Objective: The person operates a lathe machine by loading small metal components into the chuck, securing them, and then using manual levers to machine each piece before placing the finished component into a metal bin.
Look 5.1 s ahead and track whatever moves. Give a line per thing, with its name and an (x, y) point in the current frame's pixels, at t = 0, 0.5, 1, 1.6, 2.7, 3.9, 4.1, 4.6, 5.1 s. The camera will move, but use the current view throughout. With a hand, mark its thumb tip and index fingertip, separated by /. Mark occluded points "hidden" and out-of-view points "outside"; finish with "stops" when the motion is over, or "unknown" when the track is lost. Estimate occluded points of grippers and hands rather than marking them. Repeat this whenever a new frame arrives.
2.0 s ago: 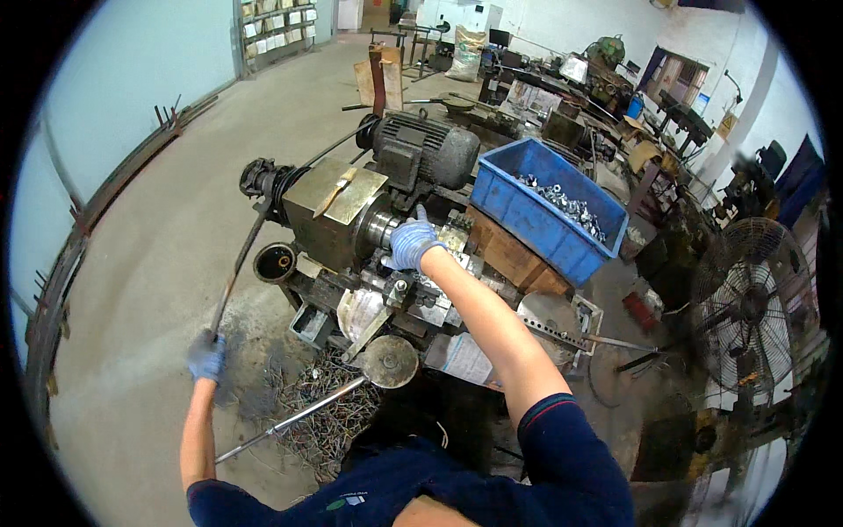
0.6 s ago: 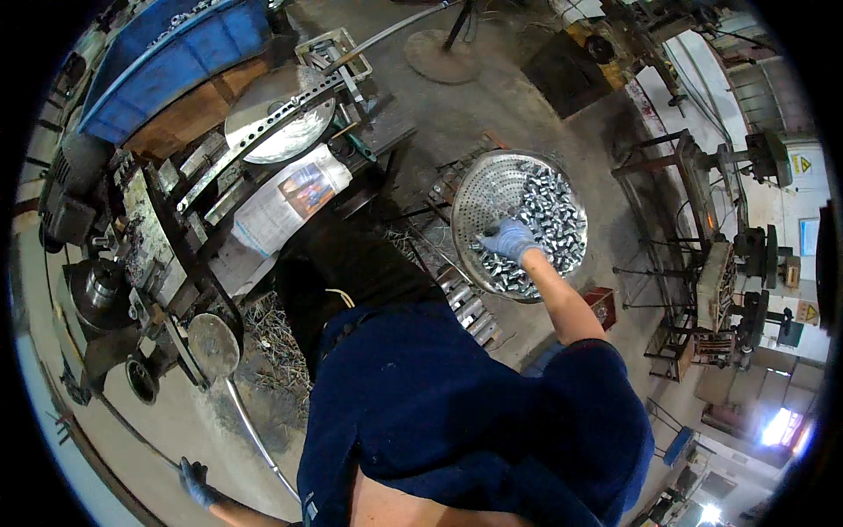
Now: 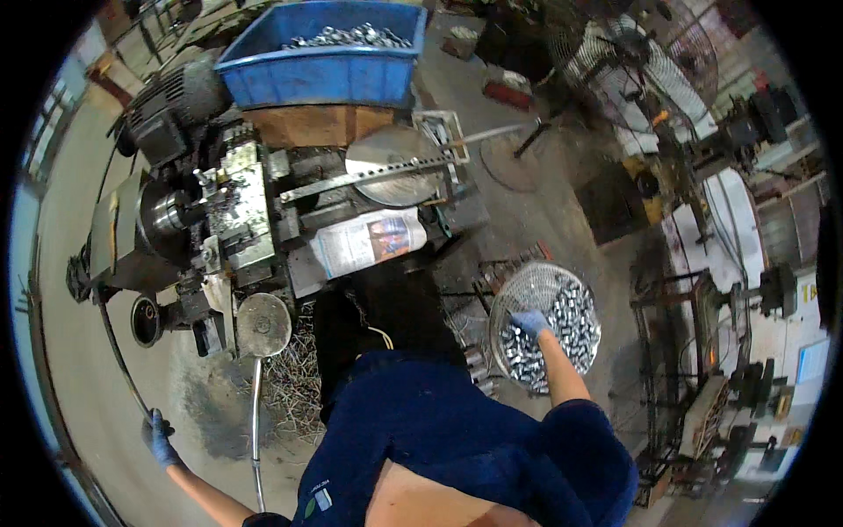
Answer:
long curved steel clamp lever: (121, 362) (117, 372) (121, 389) (125, 392) (118, 397) stops
chrome cross-slide lever with round hub: (256, 422) (256, 422) (256, 422) (256, 422) (256, 422) (255, 400) (254, 398) (257, 394) (253, 418)
steel carriage feed lever: (498, 130) (498, 130) (498, 130) (498, 130) (498, 130) (521, 231) (514, 228) (491, 136) (492, 128)
small shiny metal fitting: (514, 320) (363, 180) (197, 195) (193, 199) (201, 200) stops
left hand: (154, 410)/(155, 411) (157, 408)/(156, 404) (181, 439)/(180, 436) (172, 428)/(166, 430) (197, 339)/(193, 338) (272, 398)/(265, 391) (270, 397)/(263, 389) (278, 398)/(269, 394) (199, 345)/(185, 338)
right hand: (506, 319)/(511, 312) (357, 205)/(354, 192) (193, 234)/(194, 208) (160, 222)/(181, 204) (481, 173)/(491, 169) (511, 238)/(527, 231) (502, 236)/(523, 227) (476, 139)/(495, 119) (478, 232)/(492, 223)

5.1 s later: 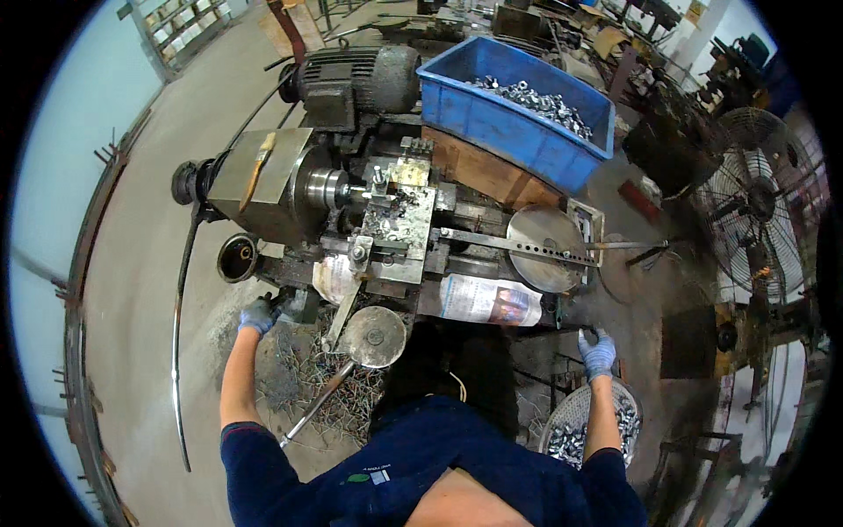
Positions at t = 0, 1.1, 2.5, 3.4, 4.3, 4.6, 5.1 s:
long curved steel clamp lever: (178, 306) (182, 307) (191, 275) (193, 329) stops
small shiny metal fitting: hidden hidden (606, 419) (534, 331) (393, 284) (369, 204) (354, 191)
left hand: (281, 308)/(269, 294) (194, 350)/(178, 346) (194, 320)/(190, 325) (409, 317)/(410, 282) (371, 283)/(395, 255) (270, 273)/(286, 253) (193, 378)/(188, 371)
right hand: (581, 333)/(596, 329) (335, 227)/(344, 196) (603, 409)/(609, 413) (518, 361)/(529, 344) (403, 337)/(395, 312) (364, 248)/(370, 231) (356, 220)/(360, 194)

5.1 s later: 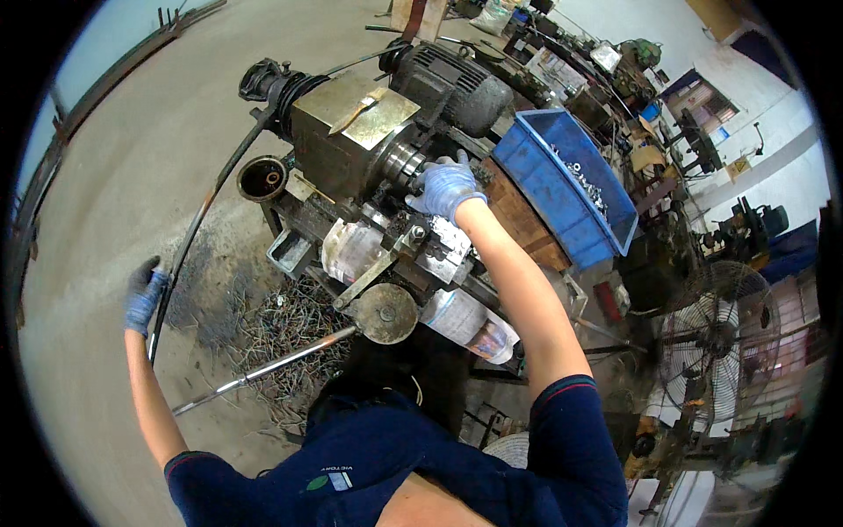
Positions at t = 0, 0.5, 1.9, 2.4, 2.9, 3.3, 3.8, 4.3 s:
long curved steel clamp lever: (198, 217) (189, 186) stops
chrome cross-slide lever with round hub: (274, 365) (274, 365) (274, 365) (302, 341) (305, 340) (300, 344) (288, 358) (288, 358)
steel carriage feed lever: (606, 332) (606, 332) (601, 337) (571, 400) (559, 408) (587, 379) (600, 343) (600, 343)
steel lathe tool slide: (440, 241) (440, 241) (430, 221) (443, 224) stops
left hand: (162, 268)/(159, 258) (151, 239)/(150, 231) (274, 303)/(272, 290) (301, 350)/(305, 341) (305, 347)/(299, 340) (292, 350)/(290, 342) (295, 277)/(289, 272) (297, 251)/(284, 245)
right hand: (412, 204)/(424, 185) (415, 204)/(430, 193) (582, 343)/(599, 329) (565, 399)/(573, 405) (549, 408)/(560, 412) (581, 364)/(594, 367) (563, 358)/(588, 352) (531, 392)/(539, 394)

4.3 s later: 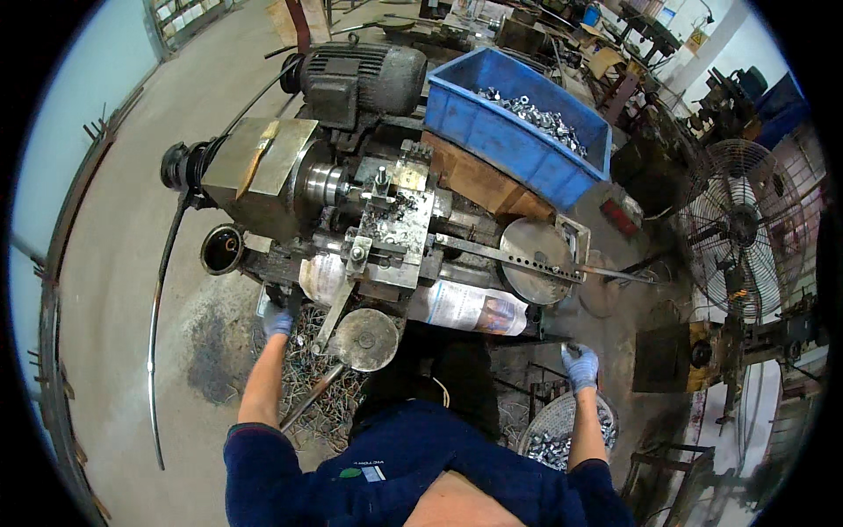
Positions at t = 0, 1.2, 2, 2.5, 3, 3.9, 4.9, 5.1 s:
long curved steel clamp lever: (158, 298) (182, 298) (182, 297) (182, 275) (173, 256) (171, 259) (182, 344) (182, 344)
small shiny metal fitting: (350, 190) (344, 188) (390, 172) hidden hidden hidden hidden hidden
small shiny metal fitting: hidden hidden hidden hidden hidden (551, 437) (565, 397) (511, 353)
left hand: (286, 298)/(274, 297) (196, 357)/(184, 352) (194, 336)/(194, 338) (187, 325)/(186, 328) (177, 302)/(171, 311) (174, 312)/(171, 322) (212, 311)/(205, 286) (381, 325)/(387, 310)
right hand: (562, 348)/(572, 346) (339, 223)/(355, 199) (381, 186)/(412, 173) (551, 235)/(561, 221) (573, 428)/(579, 431) (554, 434)/(564, 437) (590, 405)/(581, 398) (542, 379)/(539, 371)

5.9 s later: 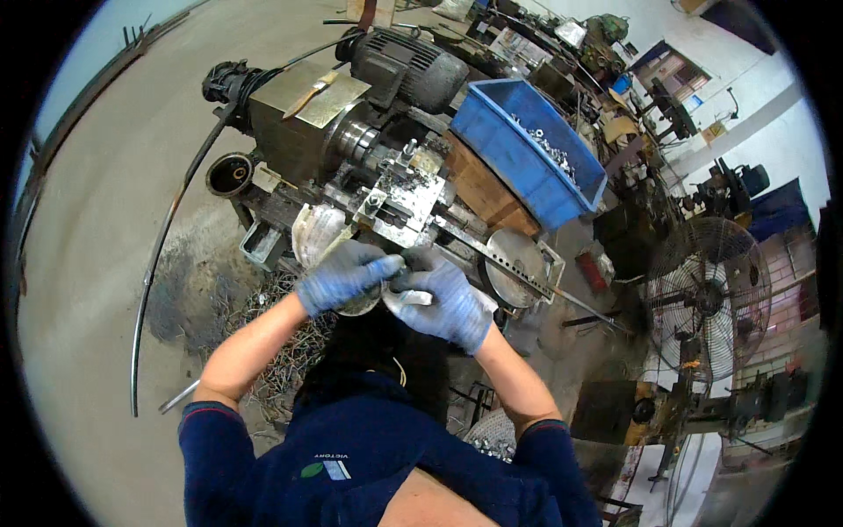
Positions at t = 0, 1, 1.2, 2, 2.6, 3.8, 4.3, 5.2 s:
long curved steel clamp lever: (157, 250) (174, 206) (179, 202) (156, 193) stops
chrome cross-slide lever with round hub: (188, 391) (188, 391) (188, 391) (188, 391) (188, 391) (278, 330) (262, 342) (262, 342)
steel carriage feed lever: (593, 312) (593, 312) (593, 312) (593, 312) (583, 307) (558, 362) (580, 292) (583, 292)
small shiny metal fitting: (398, 267) (368, 144) (368, 146) (373, 157) stops
left hand: (397, 258)/(390, 272) (163, 269)/(153, 265) (159, 259)/(154, 253) (234, 245)/(231, 238) (227, 272)/(224, 264) (270, 341)/(267, 334) (259, 294)/(260, 292) (259, 245)/(250, 241)
right hand: (388, 305)/(394, 287) (353, 147)/(370, 147) (353, 146)/(371, 145) (492, 231)/(500, 228) (562, 312)/(581, 298) (542, 348)/(556, 348) (548, 302)/(572, 295) (533, 346)/(539, 347)

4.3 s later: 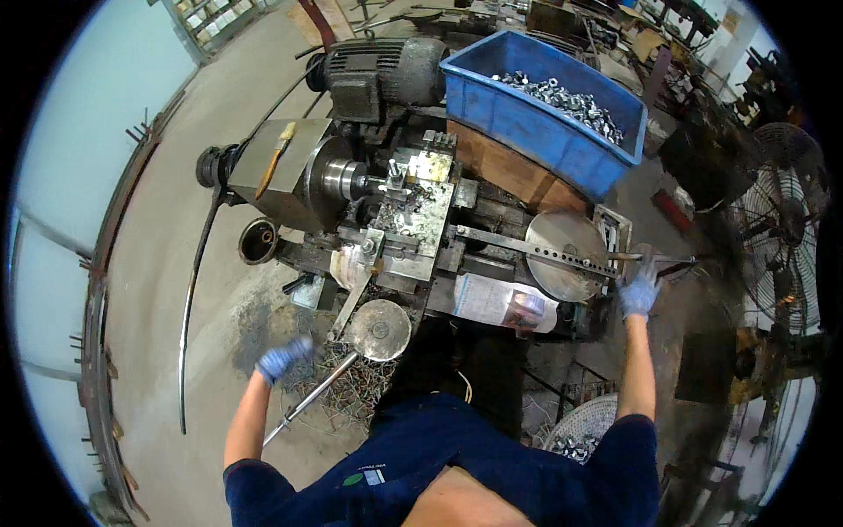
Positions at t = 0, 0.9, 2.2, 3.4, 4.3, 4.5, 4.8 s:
long curved steel clamp lever: (192, 283) (192, 283) (190, 282) (219, 256) (209, 268) (215, 270) (216, 276)
small shiny metal fitting: hidden hidden hidden hidden (586, 428) (608, 410) (529, 259)
left hand: (311, 346)/(316, 341) (314, 290)/(306, 287) (188, 326)/(186, 329) (221, 303)/(222, 301) (212, 304)/(211, 311) (220, 303)/(221, 302) (226, 309)/(226, 307)
right hand: (621, 274)/(647, 260) (610, 332)/(617, 331) (361, 207)/(380, 191) (629, 261)/(643, 250) (588, 424)/(589, 430) (613, 408)/(606, 410) (530, 274)/(532, 268)

